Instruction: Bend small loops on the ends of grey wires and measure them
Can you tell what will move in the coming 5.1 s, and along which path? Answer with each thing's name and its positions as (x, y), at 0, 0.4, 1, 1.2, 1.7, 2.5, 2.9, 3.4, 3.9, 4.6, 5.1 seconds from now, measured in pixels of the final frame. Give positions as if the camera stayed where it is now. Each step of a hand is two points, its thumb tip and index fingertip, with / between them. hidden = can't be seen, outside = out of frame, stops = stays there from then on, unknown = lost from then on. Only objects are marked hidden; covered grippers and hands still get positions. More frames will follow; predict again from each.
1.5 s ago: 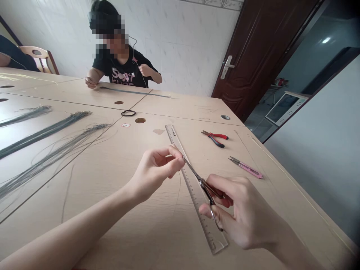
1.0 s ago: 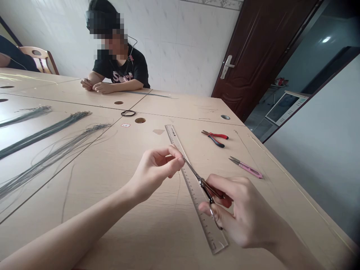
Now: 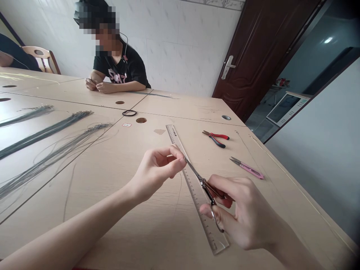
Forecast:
right hand: (203, 205)/(225, 209) (204, 206)/(229, 209) (205, 208)/(230, 211) (205, 207)/(229, 210) (205, 208)/(229, 211) (205, 207)/(229, 212) (206, 206)/(229, 210) (206, 206)/(231, 211) (206, 209)/(230, 212) (206, 211)/(233, 209) (207, 208)/(230, 211)

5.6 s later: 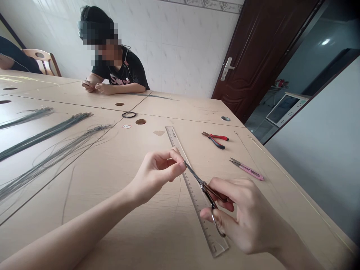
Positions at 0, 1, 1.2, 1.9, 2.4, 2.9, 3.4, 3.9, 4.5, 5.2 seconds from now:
metal scissors: (204, 186) (203, 186) (204, 186) (204, 186) (205, 186) (205, 188) (206, 187) (212, 186) (225, 177) (214, 181)
pink thread snips: (247, 170) (247, 170) (247, 170) (247, 170) (247, 170) (247, 170) (247, 170) (247, 170) (247, 170) (237, 165)
single thin grey wire: (181, 186) (181, 186) (181, 186) (181, 187) (182, 187) (182, 188) (182, 187) (181, 187) (186, 191) (184, 195)
left hand: (186, 164)/(181, 174) (184, 164)/(180, 173) (184, 164)/(181, 173) (184, 164)/(180, 172) (186, 166)/(181, 174) (185, 168)/(181, 176) (186, 167)/(181, 175) (184, 165)/(180, 172) (187, 169)/(181, 178) (190, 173)/(183, 182)
right hand: (205, 209)/(228, 212) (205, 208)/(227, 213) (207, 210)/(228, 213) (207, 204)/(221, 208) (208, 203)/(223, 210) (209, 210)/(225, 213) (207, 208)/(227, 214) (209, 203)/(227, 207) (226, 185)/(231, 192) (237, 166)/(239, 169)

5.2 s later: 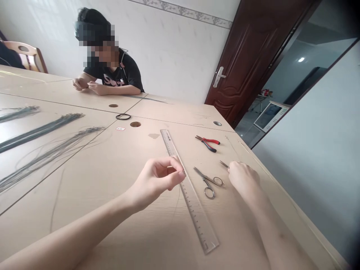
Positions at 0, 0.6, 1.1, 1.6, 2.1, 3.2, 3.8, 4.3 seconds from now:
pink thread snips: (227, 167) (196, 180) (200, 186) (200, 186) (201, 186) (206, 187) stops
left hand: (185, 173)/(178, 182) (186, 173)/(184, 182) (188, 176)/(188, 182) (188, 176)/(186, 182) (188, 177)/(186, 183) (190, 176)/(189, 183) stops
right hand: (227, 168)/(229, 171) (196, 185)/(195, 195) (193, 191)/(189, 198) (191, 191)/(191, 201) (192, 191)/(197, 205) (197, 190)/(204, 206) (198, 191)/(205, 207) (196, 191)/(198, 203)

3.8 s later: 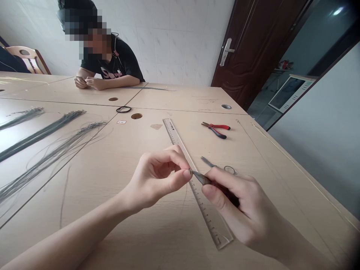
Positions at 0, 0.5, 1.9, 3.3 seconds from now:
pink thread snips: (215, 187) (215, 187) (214, 187) (218, 161)
left hand: (193, 171)/(192, 179) (194, 172)/(192, 182) (193, 173)/(189, 182) (194, 179)/(192, 188)
right hand: (205, 187)/(215, 206) (203, 187)/(206, 201) (203, 189)/(215, 208) (208, 163)/(226, 176)

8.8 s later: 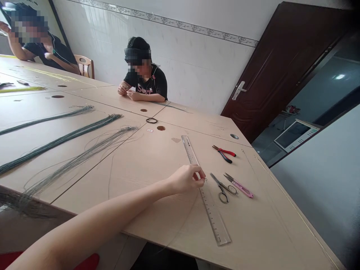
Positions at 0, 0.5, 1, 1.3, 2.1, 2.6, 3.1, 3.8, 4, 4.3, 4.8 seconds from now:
pink thread snips: (239, 186) (239, 186) (239, 186) (236, 180) (230, 177) (225, 183) stops
single thin grey wire: (194, 202) (194, 202) (199, 191) (203, 185) (214, 187) (213, 187) (213, 188) stops
left hand: (202, 181)/(205, 183) (203, 181)/(205, 182) (208, 170)/(204, 175) (208, 165)/(205, 170) (214, 172)/(210, 177) (213, 171)/(212, 176) (214, 174)/(213, 179) stops

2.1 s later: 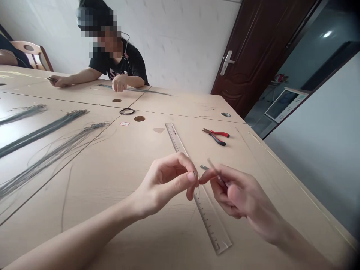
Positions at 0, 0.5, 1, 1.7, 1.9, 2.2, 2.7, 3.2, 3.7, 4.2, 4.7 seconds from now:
pink thread snips: (222, 180) (216, 187) (215, 189) (217, 188) (217, 188) (217, 189) (217, 189) (218, 189) (218, 189) (218, 189) (222, 188)
right hand: (217, 184)/(198, 190) (209, 189)/(203, 201) (204, 190)/(205, 205) (207, 190)/(212, 206) (208, 190)/(219, 208) (207, 190)/(222, 208) (206, 189)/(221, 208) (207, 192)/(213, 207) (208, 191)/(218, 208) (208, 191)/(219, 208) (209, 191)/(216, 203)

